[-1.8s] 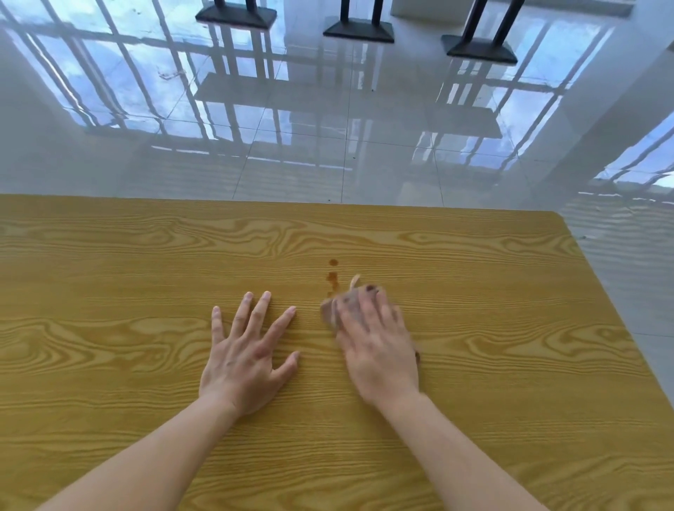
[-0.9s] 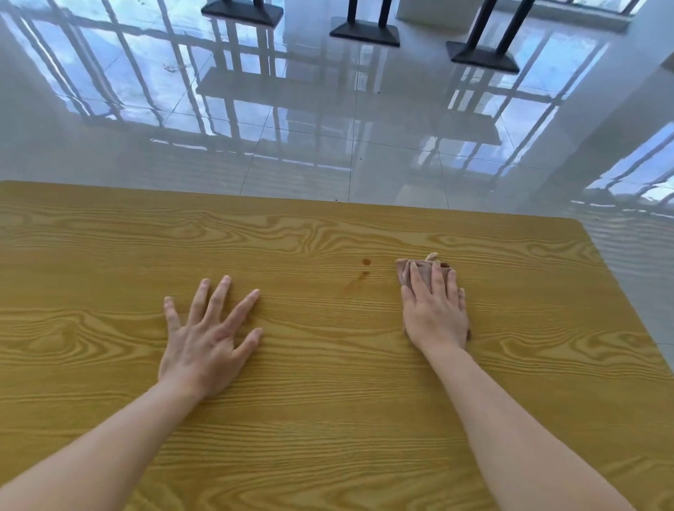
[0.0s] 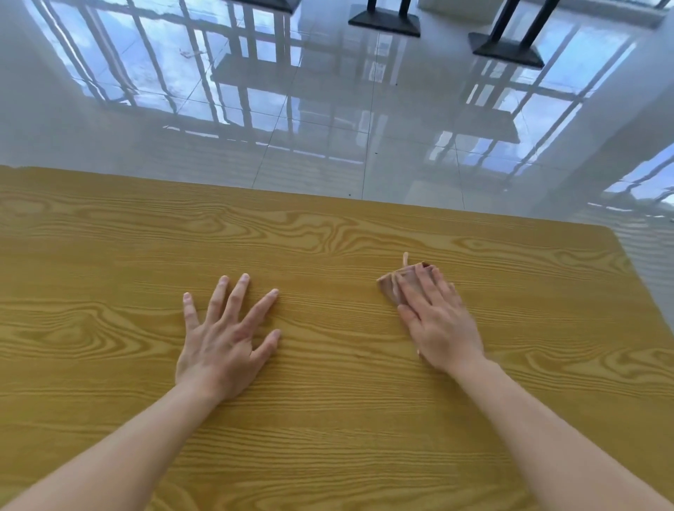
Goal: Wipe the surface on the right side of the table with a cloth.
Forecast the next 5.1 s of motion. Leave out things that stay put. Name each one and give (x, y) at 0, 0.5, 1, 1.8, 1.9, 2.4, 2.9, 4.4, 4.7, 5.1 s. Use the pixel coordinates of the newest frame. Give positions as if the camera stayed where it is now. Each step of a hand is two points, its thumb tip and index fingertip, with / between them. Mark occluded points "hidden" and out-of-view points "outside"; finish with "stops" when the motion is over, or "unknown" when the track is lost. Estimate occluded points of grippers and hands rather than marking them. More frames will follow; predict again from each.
brown cloth: (419, 298) (389, 322) (345, 372) (260, 261) (241, 255) (247, 263) (206, 310) outside outside outside
left hand: (278, 329)/(272, 287) (276, 329)/(272, 286) (243, 338)/(245, 298) (37, 403)/(37, 354) (41, 403)/(39, 354) (29, 397)/(20, 351) (17, 397)/(13, 349) outside outside outside
right hand: (405, 305)/(405, 272) (403, 300)/(385, 293) (296, 392)/(302, 343) (219, 245)/(235, 221) (197, 237)/(217, 214) (207, 244)/(226, 220) (166, 307)/(176, 271) outside outside outside

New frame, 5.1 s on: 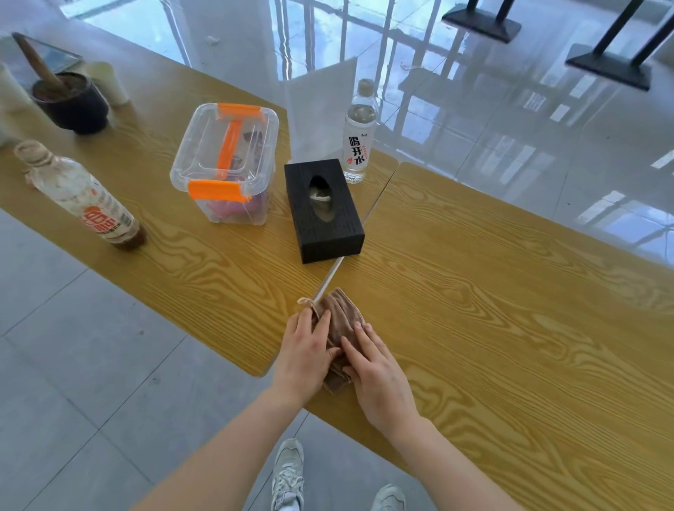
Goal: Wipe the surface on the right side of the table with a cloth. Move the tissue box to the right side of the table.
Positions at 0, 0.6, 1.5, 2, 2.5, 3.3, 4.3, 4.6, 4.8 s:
brown cloth: (337, 337) (292, 313) (257, 295) (265, 291) stops
black tissue box: (323, 210) (323, 210) (323, 210) (323, 210) (322, 208) (322, 212) (453, 283) (538, 347) (593, 382)
left hand: (338, 343)/(324, 306) (279, 314)/(280, 305) (262, 302)/(254, 276) (275, 259)/(267, 228) (316, 216)/(295, 193) (321, 206)/(288, 171) (458, 280)/(444, 219) (562, 350)/(547, 283) (640, 397)/(621, 326)
right hand: (350, 364)/(344, 335) (304, 326)/(300, 310) (282, 297)/(275, 282) (314, 262)/(310, 240) (341, 210)/(354, 203) (335, 206)/(351, 201) (474, 288)/(495, 291) (581, 365)/(604, 369) (665, 415)/outside

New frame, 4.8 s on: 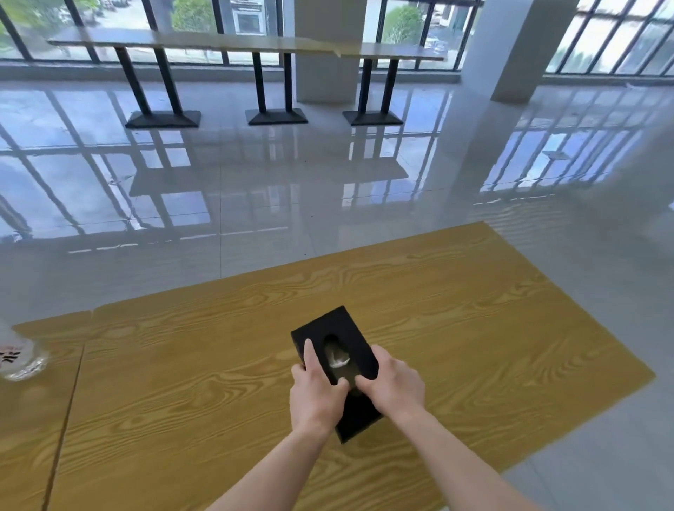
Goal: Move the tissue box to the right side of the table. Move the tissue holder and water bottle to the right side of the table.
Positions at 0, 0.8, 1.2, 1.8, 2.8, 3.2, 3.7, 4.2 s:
black tissue box: (339, 371) (420, 338) (424, 337) stops
clear water bottle with white label: (15, 354) (15, 354) (15, 354) (15, 354) (15, 354) (15, 354) (15, 354) outside
left hand: (341, 375)/(304, 337) (432, 346)/(399, 320) (422, 347)/(400, 315) (347, 346)/(324, 307) (1, 443)/outside outside outside outside
right hand: (356, 375)/(367, 362) (441, 331)/(437, 314) (436, 319)/(437, 296) (372, 321)/(366, 292) (70, 402)/(70, 357) outside outside outside

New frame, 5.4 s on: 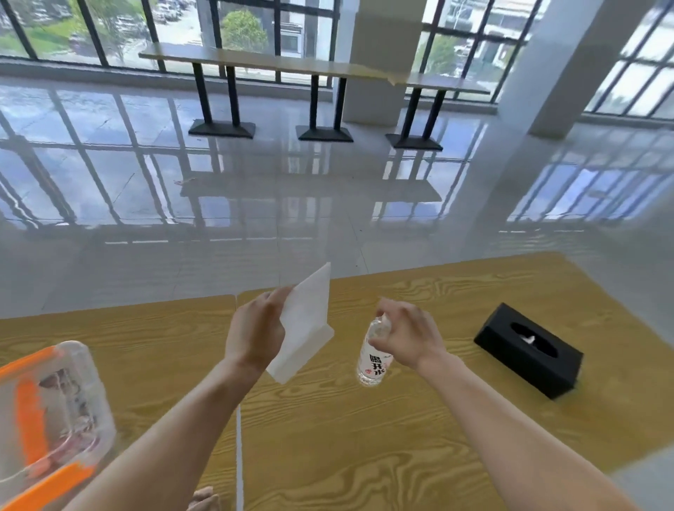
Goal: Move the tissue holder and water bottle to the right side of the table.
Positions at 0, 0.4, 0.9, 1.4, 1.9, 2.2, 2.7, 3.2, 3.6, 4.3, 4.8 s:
white translucent holder stand: (302, 322) (401, 336) (426, 335) (424, 340) (430, 329) (443, 305) (510, 271) (573, 262) (599, 272) (614, 262) (614, 263)
clear water bottle with white label: (376, 351) (467, 359) (482, 355) (485, 356) (485, 356) (485, 356) (485, 356) (485, 356) hidden hidden hidden
left hand: (270, 313)/(293, 287) (381, 324)/(400, 303) (408, 326)/(422, 304) (410, 331)/(422, 314) (418, 316)/(433, 308) (429, 291)/(431, 284) (488, 242)/(493, 236) (557, 234)/(562, 229) (579, 241)/(586, 238) (602, 234)/(609, 229) (607, 229)/(596, 226)
right hand: (373, 333)/(380, 316) (475, 341)/(476, 326) (494, 339)/(489, 317) (482, 309)/(482, 292) (459, 303)/(458, 300) (474, 283)/(490, 288) (547, 254)/(563, 263) (606, 248)/(614, 252) (630, 262)/(648, 265) (638, 261)/(655, 262) (636, 264)/(639, 263)

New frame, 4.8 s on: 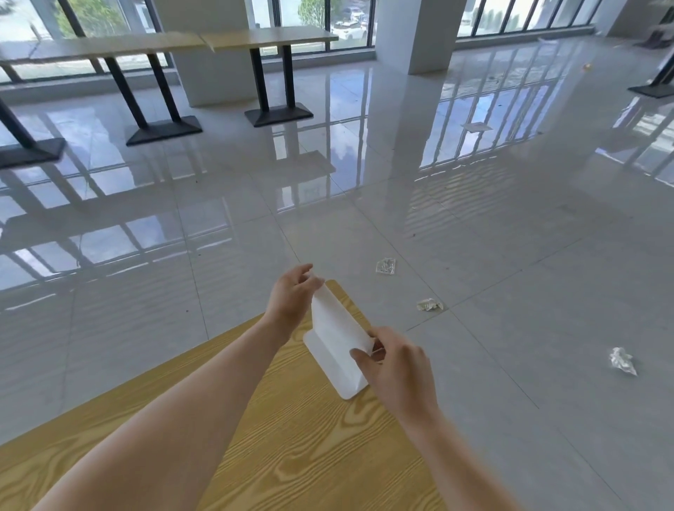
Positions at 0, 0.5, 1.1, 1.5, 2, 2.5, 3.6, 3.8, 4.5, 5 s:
white translucent holder stand: (339, 339) (345, 318) (342, 299) (339, 297) stops
left hand: (320, 278)/(317, 267) (335, 256)/(332, 251) (331, 238)/(323, 233) (328, 236)/(322, 231) (325, 237)/(323, 238) (326, 235)/(321, 237) (294, 273)/(280, 250) (277, 288)/(263, 249) (44, 438)/outside unknown
right hand: (354, 348)/(364, 340) (370, 326)/(373, 333) (364, 304)/(368, 313) (361, 301)/(364, 308) (358, 301)/(362, 309) (358, 300)/(361, 308) (349, 291)/(367, 270) (351, 297)/(364, 272) (160, 432)/(166, 375) outside

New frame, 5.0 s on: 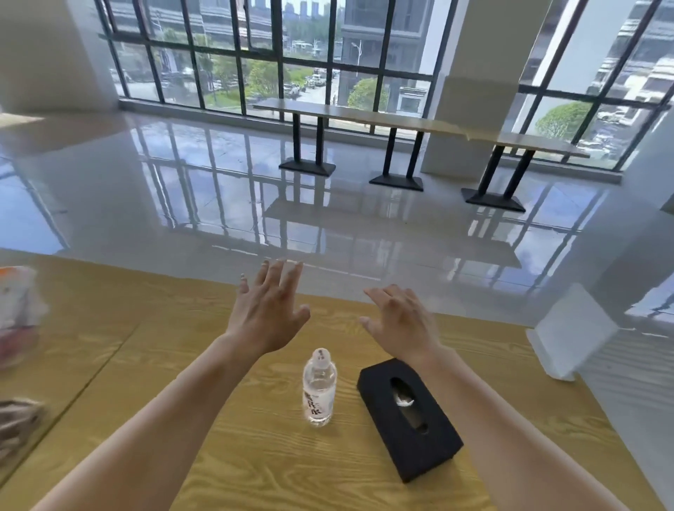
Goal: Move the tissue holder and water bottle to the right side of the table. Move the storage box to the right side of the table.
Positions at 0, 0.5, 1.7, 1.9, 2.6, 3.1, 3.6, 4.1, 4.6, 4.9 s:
clear storage box with orange handle and latches: (17, 314) (17, 314) (24, 336) (35, 339) (95, 315) (186, 336) (244, 388) (260, 400) (278, 404) (281, 405)
left hand: (309, 301)/(298, 256) (106, 332)/(82, 287) outside outside outside (98, 302)/(106, 280) (179, 355)/(191, 327) (204, 364)/(215, 342) (209, 375)/(215, 354) (219, 372)/(225, 350)
right hand: (362, 314)/(368, 288) (178, 321)/(187, 288) outside/(31, 293) outside/(16, 304) (38, 287)/(50, 289) (127, 322)/(133, 325) (206, 386)/(211, 388) (240, 395)/(247, 395) (269, 408)/(287, 396) (268, 416)/(279, 412)

